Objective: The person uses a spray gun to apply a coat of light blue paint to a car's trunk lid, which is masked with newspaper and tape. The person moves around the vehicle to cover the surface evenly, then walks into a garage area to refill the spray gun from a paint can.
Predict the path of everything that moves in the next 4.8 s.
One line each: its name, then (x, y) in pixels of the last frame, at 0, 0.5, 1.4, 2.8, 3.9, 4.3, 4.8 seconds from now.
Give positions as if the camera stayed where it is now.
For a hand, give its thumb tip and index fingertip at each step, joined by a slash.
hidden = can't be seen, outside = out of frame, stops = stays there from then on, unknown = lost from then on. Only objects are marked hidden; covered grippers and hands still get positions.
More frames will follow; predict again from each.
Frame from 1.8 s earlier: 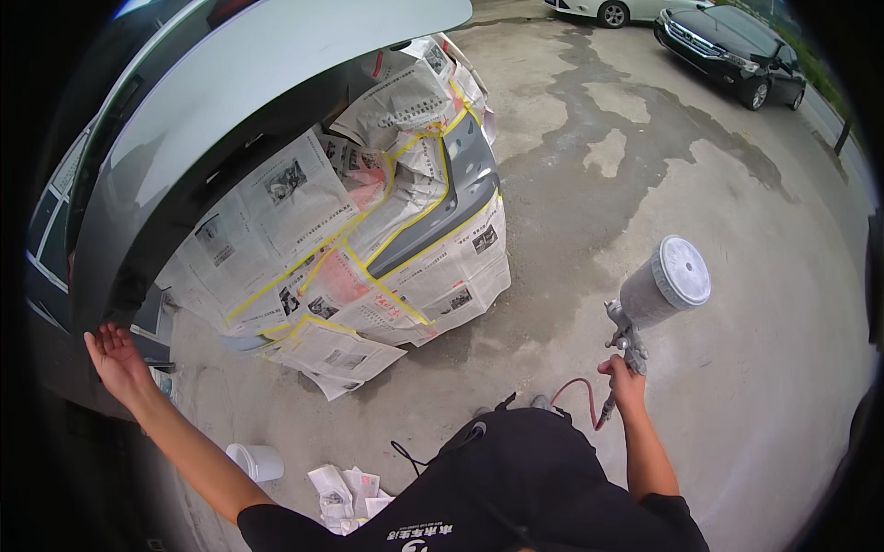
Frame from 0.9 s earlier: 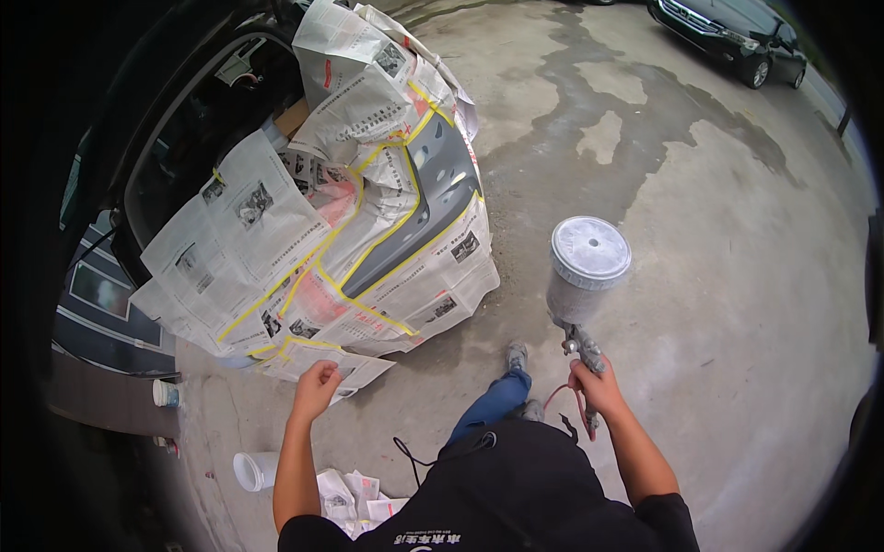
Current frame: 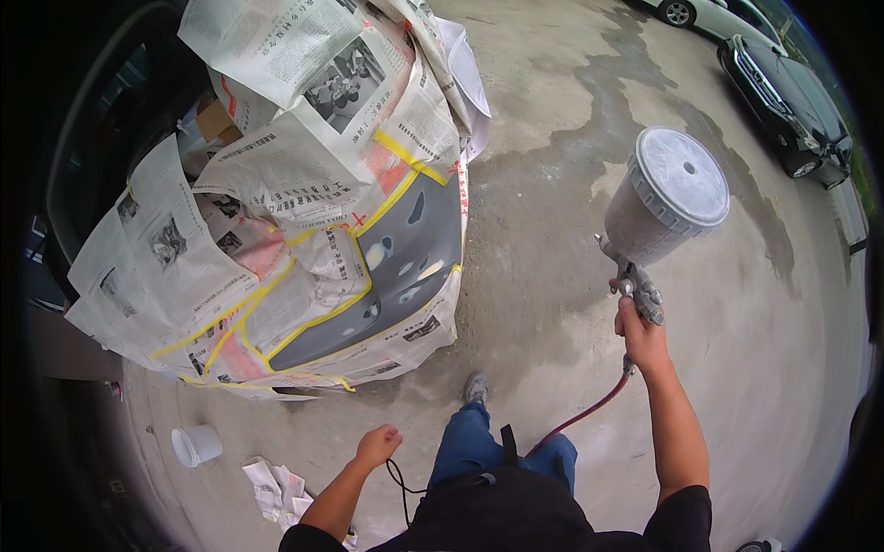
gray spray gun with paint cup: (641, 243) (646, 126) (559, 220) (500, 261) (489, 267) (496, 251) (487, 266)
red air hose: (583, 414) (601, 302) (530, 305) (537, 336) (534, 329) stops
left hand: (401, 438)/(395, 435) (454, 476)/(445, 476) (494, 416)/(488, 412) (471, 372)/(465, 372) stops
right hand: (625, 296)/(615, 282) (640, 164)/(632, 160) (555, 255)/(548, 246) (508, 293)/(501, 277) (503, 293)/(495, 277) (507, 282)/(500, 268) (502, 291)/(492, 276)

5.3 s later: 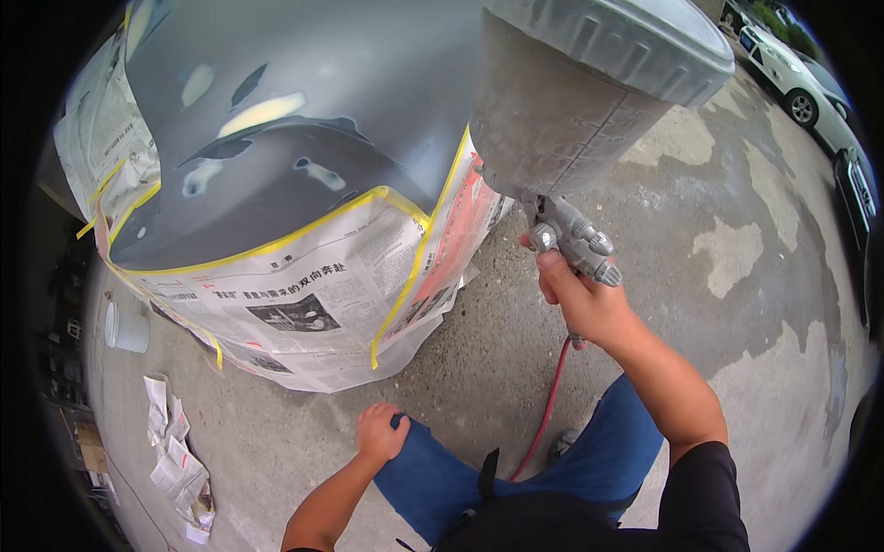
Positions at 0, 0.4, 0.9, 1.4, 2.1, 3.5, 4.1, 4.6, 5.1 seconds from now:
gray spray gun with paint cup: (539, 168) (485, 208) (545, 166) (448, 216) (519, 176) (432, 154) (565, 140) (439, 102) (303, 139)
red air hose: (547, 414) (547, 428) (543, 425) (512, 457) (511, 451) (473, 478) (503, 425) (263, 518) (192, 487)
left hand: (405, 420)/(399, 415) (406, 420)/(400, 414) (405, 419)/(399, 414) (407, 416)/(400, 412) (405, 415)/(399, 412) (410, 408)/(403, 407) (404, 480)/(392, 466) outside/(342, 549) outside/(331, 551)
right hand: (535, 259)/(533, 216) (504, 302)/(493, 243) (533, 269)/(532, 224) (452, 333)/(440, 277) (503, 292)/(504, 235) (436, 311)/(429, 230) (560, 265)/(531, 237) (373, 261)/(385, 267) (223, 329)/(276, 317)

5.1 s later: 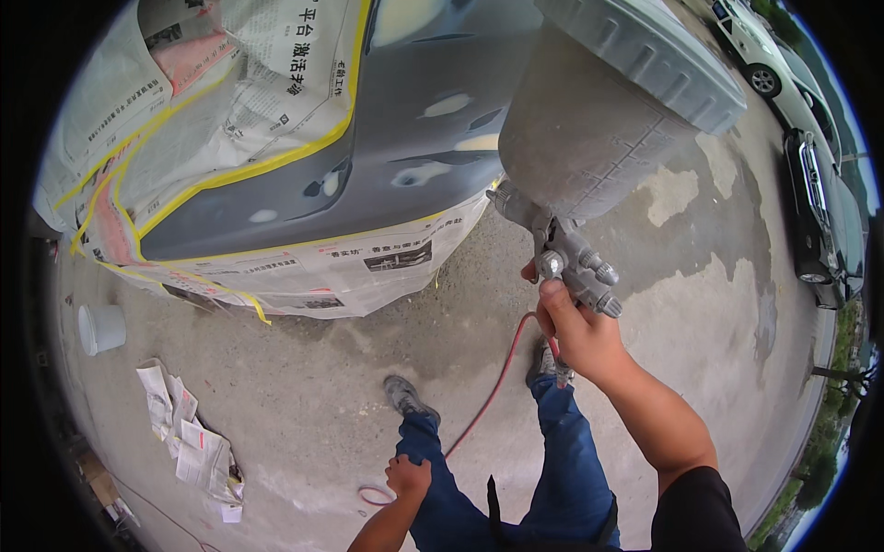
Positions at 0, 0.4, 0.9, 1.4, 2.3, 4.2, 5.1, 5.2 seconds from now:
gray spray gun with paint cup: (564, 186) (577, 192) (476, 214) (582, 194) (520, 174) (515, 170) (506, 154) (511, 152)
red air hose: (492, 392) (482, 386) (449, 414) (480, 385) (487, 398) (502, 414) (499, 419) (499, 421)
right hand: (545, 281)/(532, 268) (552, 283)/(537, 278) (467, 322)/(467, 275) (554, 287)/(540, 279) (504, 281)/(500, 239) (508, 284)/(505, 223) (497, 279)/(503, 210) (494, 277)/(497, 205)

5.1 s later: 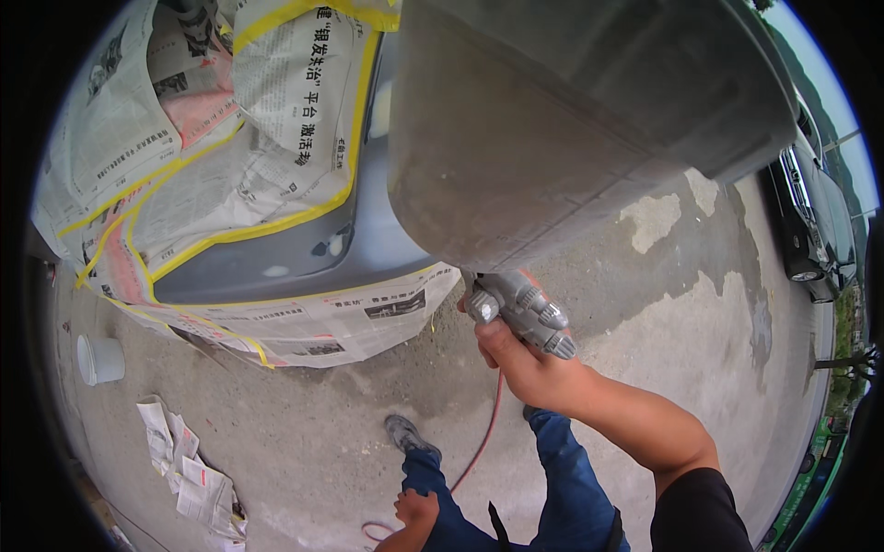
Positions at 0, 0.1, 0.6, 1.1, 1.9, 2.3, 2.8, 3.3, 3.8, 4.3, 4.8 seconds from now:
gray spray gun with paint cup: (481, 221) (484, 219) (609, 190) (495, 161) (493, 148) (590, 117) (518, 100) (614, 80) (658, 67) (617, 116) (677, 173)
red air hose: (486, 439) (487, 440) (485, 449) (478, 459) (483, 465) (480, 458) (486, 467) (505, 433) (535, 403) (547, 405) (579, 392)
left hand: (431, 494)/(414, 495) (431, 494)/(413, 494) (430, 492)/(413, 492) (431, 492)/(412, 493) (431, 492)/(412, 494) (430, 484)/(406, 484) (432, 485)/(409, 484) (433, 484)/(409, 484) (432, 481)/(407, 481) (435, 486)/(409, 485) (442, 480)/(418, 477)
right hand: (478, 326)/(481, 267) (474, 324)/(476, 264) (563, 294)/(556, 263) (475, 303)/(473, 240) (477, 297)/(474, 232) (554, 246)/(536, 239) (505, 262)/(487, 215) (601, 197)/(568, 211) (647, 153)/(616, 167) (615, 219)/(598, 181) (675, 246)/(649, 222)

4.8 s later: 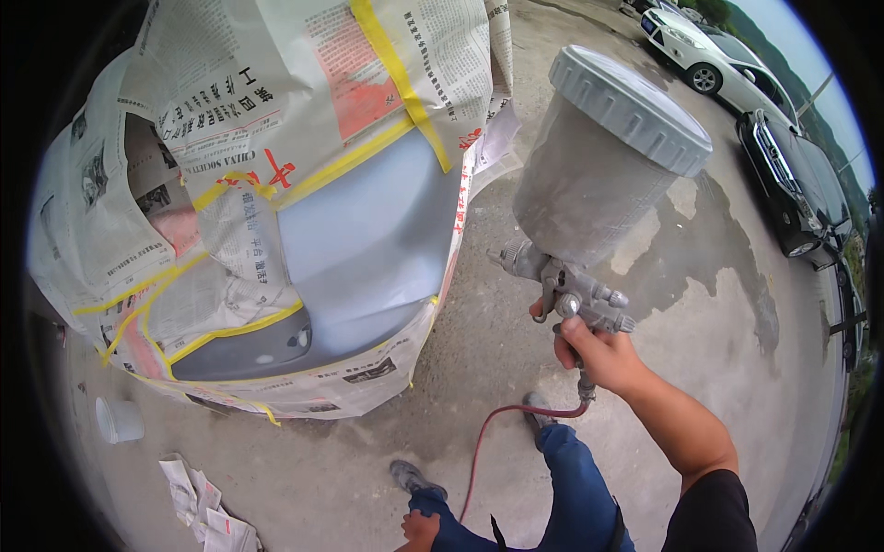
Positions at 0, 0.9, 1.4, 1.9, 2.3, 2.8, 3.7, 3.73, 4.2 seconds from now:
gray spray gun with paint cup: (569, 241) (522, 136) (508, 129) (506, 134) (505, 142) (508, 129) (552, 197) (551, 205) (543, 337)
red air hose: (477, 450) (575, 295) (555, 284) (551, 271) (556, 256) (546, 276) (501, 428) (499, 436) outside
left hand: (440, 516)/(419, 514) (603, 492)/(574, 505) (616, 491)/(594, 506) (619, 491)/(601, 501) (618, 492)/(601, 505) (619, 492)/(602, 504) (610, 503)/(590, 523) (609, 505)/(589, 525) outside
right hand: (563, 319)/(548, 293) (538, 176)/(526, 185) (519, 165)/(508, 174) (522, 170)/(512, 178) (527, 174)/(516, 182) (519, 164)/(511, 173) (566, 247)/(550, 246) (567, 254)/(552, 253) (560, 395)/(544, 388)

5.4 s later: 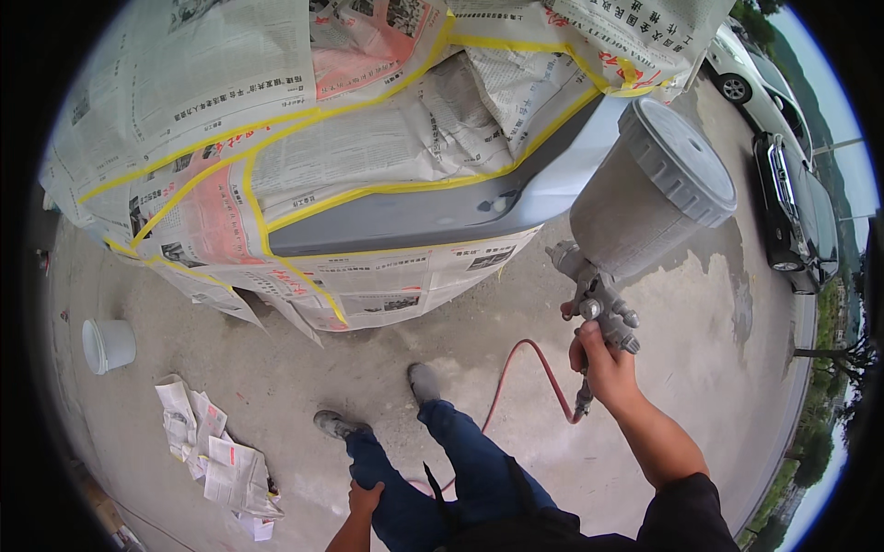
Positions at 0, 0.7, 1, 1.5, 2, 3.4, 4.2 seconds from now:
gray spray gun with paint cup: (612, 255) (560, 156) (551, 174) (542, 164) (541, 154) (478, 201) (523, 196)
red air hose: (504, 370) (444, 322) (450, 314) (453, 315) (450, 316) (426, 312) (435, 318)
left hand: (385, 485)/(353, 481) (321, 447)/(301, 436) (311, 437)/(293, 428) (312, 438)/(295, 429) stops
right hand: (587, 316)/(570, 308) (549, 242)/(561, 218) (541, 256)/(555, 237) (535, 248)/(552, 226) (540, 235)/(553, 218) (470, 272)/(475, 282) (511, 267)/(512, 275)

